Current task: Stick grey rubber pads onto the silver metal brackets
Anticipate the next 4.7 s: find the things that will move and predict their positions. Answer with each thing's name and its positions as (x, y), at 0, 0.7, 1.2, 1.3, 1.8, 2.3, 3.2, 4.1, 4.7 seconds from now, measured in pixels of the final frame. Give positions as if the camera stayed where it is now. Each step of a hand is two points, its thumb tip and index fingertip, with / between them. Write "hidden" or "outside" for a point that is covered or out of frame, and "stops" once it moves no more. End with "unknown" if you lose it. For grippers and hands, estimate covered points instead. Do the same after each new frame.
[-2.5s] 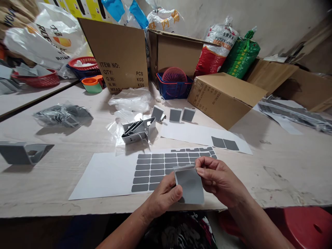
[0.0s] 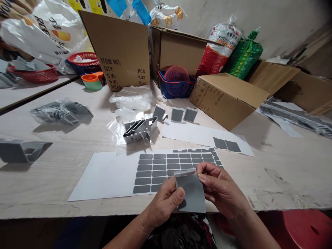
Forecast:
silver metal bracket: (187, 189) (187, 191) (189, 192) (190, 193) (190, 192) (189, 190) (185, 182) (186, 176) (186, 175)
square grey rubber pad: (191, 194) (190, 193) (192, 193) (191, 193) (191, 193) (191, 191) (187, 182) (187, 180) (223, 239)
left hand: (183, 188)/(192, 185) (181, 185)/(189, 186) (187, 193)/(195, 188) (189, 195)/(196, 189) (191, 194)/(196, 183) (189, 193)/(194, 188) (176, 176)/(184, 175) (180, 176)/(184, 182) (178, 171)/(183, 169)
right hand: (200, 175)/(202, 176) (200, 174)/(202, 177) (201, 176)/(200, 179) (200, 177)/(200, 180) (200, 183)/(203, 173) (199, 180)/(200, 183) (194, 170)/(194, 173) (197, 176)/(197, 184) (237, 209)/(238, 218)

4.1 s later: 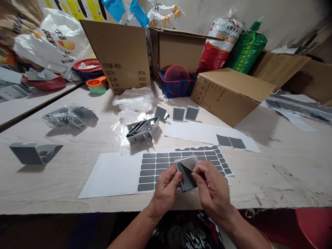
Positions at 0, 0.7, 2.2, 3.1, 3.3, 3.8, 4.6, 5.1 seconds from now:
silver metal bracket: (187, 173) (188, 172) (194, 184) (193, 185) stops
square grey rubber pad: (188, 177) (221, 233) (197, 187) (198, 188) (197, 188) (197, 187) (194, 188) (193, 188)
left hand: (182, 173)/(186, 179) (180, 168)/(185, 167) (183, 179)/(187, 187) (184, 180)/(188, 188) (186, 180)/(188, 188) (186, 181)/(187, 190) (186, 181)/(189, 186) (189, 182)/(191, 187)
right hand: (198, 173)/(198, 180) (236, 204)/(236, 213) (201, 168)/(205, 177) (201, 169)/(204, 177) (202, 170)/(205, 178) (202, 170)/(205, 178) (200, 172)/(202, 177) (198, 178)/(196, 173)

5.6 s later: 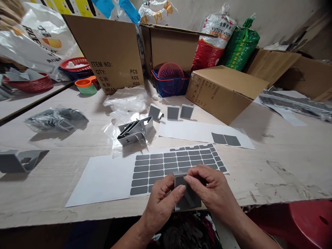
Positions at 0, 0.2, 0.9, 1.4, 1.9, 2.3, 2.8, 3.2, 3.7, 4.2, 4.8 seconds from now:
silver metal bracket: (187, 192) (187, 192) (181, 194) (178, 193) (178, 192) (178, 192) (178, 192) (177, 190) (175, 188) (177, 187) (180, 185)
square grey rubber pad: (187, 192) (187, 193) (181, 197) (179, 196) (179, 196) (179, 198) (178, 199) (177, 193) (176, 189) (178, 188) (181, 186)
left hand: (183, 187)/(186, 191) (183, 187)/(187, 190) (175, 181)/(176, 188) (171, 180)/(173, 186) (167, 185)/(168, 181) (168, 189)/(166, 178) (168, 191)/(165, 179) (168, 176)/(168, 182) (167, 174)/(165, 180) (171, 174)/(170, 179) (182, 183)/(182, 175)
right hand: (189, 176)/(191, 187) (190, 176)/(192, 186) (188, 186)/(185, 188) (191, 184)/(192, 175) (191, 183)/(194, 173) (190, 184)/(192, 172) (189, 185)/(191, 174) (188, 180)/(186, 182) (194, 169)/(187, 168) (191, 175)/(190, 169) (186, 170)/(186, 169)

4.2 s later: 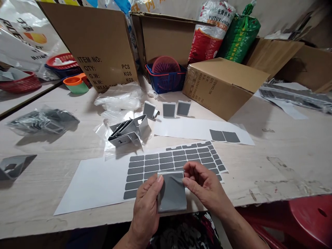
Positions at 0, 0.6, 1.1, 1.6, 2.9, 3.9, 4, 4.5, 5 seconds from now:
silver metal bracket: (172, 192) (175, 190) (172, 185) (174, 187) (179, 187) (178, 190) (177, 190) (167, 182) (170, 178)
square grey rubber pad: (172, 193) (176, 190) (174, 182) (175, 182) (179, 187) (178, 191) (177, 191) (168, 181) (171, 177)
left hand: (165, 177)/(164, 183) (176, 187)/(176, 178) (166, 184)/(168, 172) (167, 173)/(162, 189) (172, 173)/(160, 190) (170, 172)/(163, 190) (169, 171)/(164, 187) (152, 165)/(154, 175) (158, 178)/(160, 169)
right hand: (186, 179)/(185, 171) (181, 172)/(181, 171) (182, 203)/(176, 194) (184, 207)/(172, 198) (176, 215)/(170, 211) (171, 220)/(165, 215) (171, 221)/(164, 214) (196, 197)/(194, 189) (176, 199)/(169, 192)

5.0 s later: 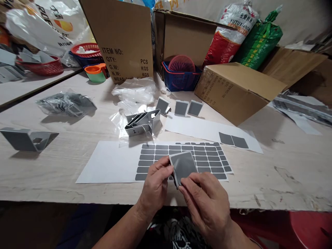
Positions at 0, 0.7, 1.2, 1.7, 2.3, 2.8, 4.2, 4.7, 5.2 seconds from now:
silver metal bracket: (183, 169) (185, 166) (185, 167) (182, 172) (182, 170) (187, 184) (183, 178) stops
square grey rubber pad: (184, 168) (186, 164) (187, 165) (184, 163) (183, 162) (232, 137) (185, 175) stops
left hand: (172, 168)/(173, 160) (186, 180)/(188, 165) (185, 179)/(188, 169) (181, 177)/(184, 163) (183, 168)/(183, 163) (191, 187)/(193, 183) (174, 173)/(181, 167) (174, 174)/(179, 173) (174, 174)/(181, 167)
right hand: (188, 188)/(183, 181) (198, 182)/(192, 184) (202, 181)/(196, 184) (198, 172)/(193, 178) (200, 176)/(192, 171) (242, 143)/(239, 141) (204, 193)/(197, 186) stops

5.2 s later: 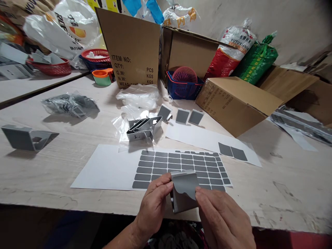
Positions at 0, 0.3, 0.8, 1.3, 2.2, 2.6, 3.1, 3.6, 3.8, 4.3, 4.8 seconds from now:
left hand: (174, 183)/(182, 177) (174, 184)/(180, 176) (173, 183)/(178, 177) (177, 181)/(179, 184) (174, 180)/(176, 180) (174, 179)/(175, 181) (175, 180)/(175, 180) (174, 179)/(174, 180) (175, 178)/(175, 180) (177, 175)/(174, 182) (178, 175)/(176, 186)
right hand: (206, 206)/(198, 198) (206, 205)/(197, 197) (205, 206)/(197, 198) (202, 208)/(195, 200) (201, 212)/(190, 203) (199, 209)/(191, 203) (200, 209)/(192, 201) (197, 208)/(192, 199) (198, 212)/(190, 200) (194, 212)/(182, 204) (192, 215)/(178, 204)

